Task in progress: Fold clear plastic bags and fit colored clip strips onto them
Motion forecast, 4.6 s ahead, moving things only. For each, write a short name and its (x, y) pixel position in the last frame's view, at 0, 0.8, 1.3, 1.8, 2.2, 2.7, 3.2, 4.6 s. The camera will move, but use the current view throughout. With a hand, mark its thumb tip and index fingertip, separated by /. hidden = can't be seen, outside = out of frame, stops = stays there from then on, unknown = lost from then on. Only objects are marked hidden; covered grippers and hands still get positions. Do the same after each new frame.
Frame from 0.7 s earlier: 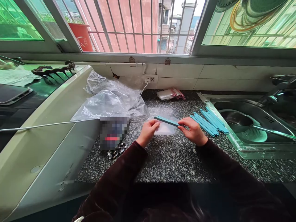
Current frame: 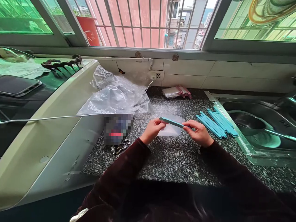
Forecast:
small clear plastic bag: (170, 126) (169, 130) (170, 132) stops
left hand: (165, 125)/(167, 126) (170, 123)/(168, 128) (171, 123)/(167, 128) (172, 124)/(168, 129) (170, 122)/(166, 130) (163, 117)/(166, 131) (163, 118)/(165, 131) (161, 116)/(167, 129)
right hand: (184, 126)/(181, 126) (184, 127)/(183, 127) (182, 129)/(181, 125) stops

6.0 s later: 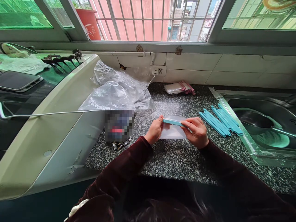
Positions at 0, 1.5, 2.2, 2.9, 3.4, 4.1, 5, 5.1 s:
small clear plastic bag: (173, 129) (173, 128) (173, 127) (171, 126) (171, 126) (170, 125) stops
blue hinged clip strip: (176, 123) (179, 121) (183, 121) (189, 121) (191, 121) stops
left hand: (162, 112)/(168, 125) (162, 112)/(166, 122) (160, 112)/(166, 122) (159, 110)/(165, 122) (158, 110)/(164, 120) (157, 110)/(164, 120) (155, 109)/(162, 118) (155, 108)/(162, 118)
right hand: (182, 126)/(179, 123) (186, 123)/(185, 121) (190, 122)/(189, 120) (195, 120)/(196, 118) (197, 119)/(198, 118) (198, 120)/(199, 118) (200, 119)/(200, 116) (200, 119)/(201, 115)

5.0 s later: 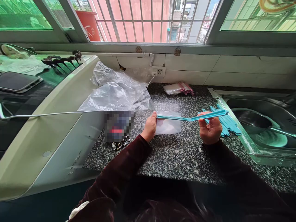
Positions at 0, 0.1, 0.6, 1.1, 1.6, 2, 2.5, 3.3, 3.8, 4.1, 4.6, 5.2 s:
left hand: (155, 109)/(161, 118) (154, 109)/(161, 118) (153, 108)/(160, 119) (152, 107)/(160, 118) (152, 107)/(159, 117) (151, 107)/(159, 117) (151, 107)/(158, 117) (153, 108)/(160, 119) (161, 112)/(160, 118) (166, 119)/(165, 117) (167, 119)/(167, 119) (166, 116)/(163, 120)
right hand: (198, 119)/(199, 116) (199, 119)/(200, 115) (201, 119)/(201, 115) (202, 118)/(201, 115) (204, 116)/(202, 114) (205, 115)/(202, 114) (199, 116)/(199, 113) (182, 122)/(185, 116) (184, 121)/(185, 119) (189, 118)/(191, 117) (189, 117)/(190, 116) (183, 123)/(184, 121)

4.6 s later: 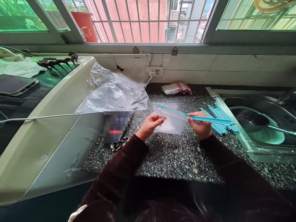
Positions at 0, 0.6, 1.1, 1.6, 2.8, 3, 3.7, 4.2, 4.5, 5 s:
blue hinged clip strip: (191, 117) (186, 122) (185, 122) (183, 120) (176, 120) (175, 119) (172, 120) stops
left hand: (165, 119)/(166, 119) (164, 116)/(161, 120) (164, 117)/(160, 120) (161, 115)/(157, 118) (164, 117)/(159, 123) (164, 118)/(160, 123) (166, 119)/(161, 123) (167, 122)/(164, 122) stops
right hand: (187, 117)/(188, 116) (181, 122)/(182, 120) (181, 123)/(182, 122) (184, 122)/(185, 118) (184, 123)/(183, 120) (183, 123)/(182, 121) (179, 124)/(177, 123) stops

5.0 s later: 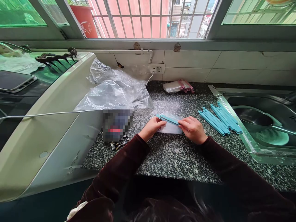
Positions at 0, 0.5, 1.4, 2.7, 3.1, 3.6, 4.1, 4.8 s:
small clear plastic bag: (170, 125) (169, 124) (173, 126) (172, 121) (178, 121) (184, 116) (186, 116) (180, 123)
blue hinged clip strip: (172, 120) (172, 121) (176, 125) (176, 124) (183, 120) (192, 112) (196, 110) (182, 125)
left hand: (170, 123)/(166, 122) (168, 117)/(162, 124) (173, 126)/(171, 127) (172, 124)/(168, 124) (172, 124)/(168, 128) (171, 127)/(167, 129) (168, 125)/(165, 130) (175, 129)/(173, 117)
right hand: (179, 124)/(176, 123) (178, 125)/(176, 124) (178, 131)/(179, 127) (179, 127)/(180, 127) (186, 122)/(186, 123) (194, 117)/(194, 117) (198, 116)/(199, 115) (187, 126)/(183, 123)

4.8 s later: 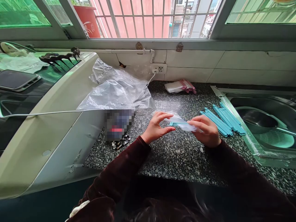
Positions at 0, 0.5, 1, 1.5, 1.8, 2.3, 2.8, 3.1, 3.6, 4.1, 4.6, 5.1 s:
small clear plastic bag: (181, 124) (178, 117) (176, 115) (172, 112) (171, 112) (177, 119) (186, 105) (184, 91) (183, 84) (179, 85) stops
blue hinged clip strip: (184, 126) (177, 117) (174, 113) (168, 108) (169, 109) (177, 119) (191, 95) (198, 78) (197, 83) (193, 84) (194, 87) (194, 87)
left hand: (176, 129)/(174, 117) (168, 118)/(164, 121) (163, 114)/(161, 118) (157, 110)/(156, 113) (159, 111)/(157, 114) (169, 119)/(166, 121) (174, 119)/(170, 119) (175, 101)/(171, 102) (175, 93)/(172, 87) (172, 99)/(170, 93) (142, 120)/(144, 117) (100, 111)/(102, 103)
right hand: (189, 127)/(185, 123) (190, 124)/(192, 111) (186, 123)/(187, 126) (183, 124)/(184, 126) (185, 123)/(186, 122) (190, 121)/(188, 118) (200, 101)/(200, 100) (202, 87)/(203, 87) (197, 88)/(198, 90) (190, 86)/(191, 86) (135, 105)/(136, 99) (131, 103)/(136, 106)

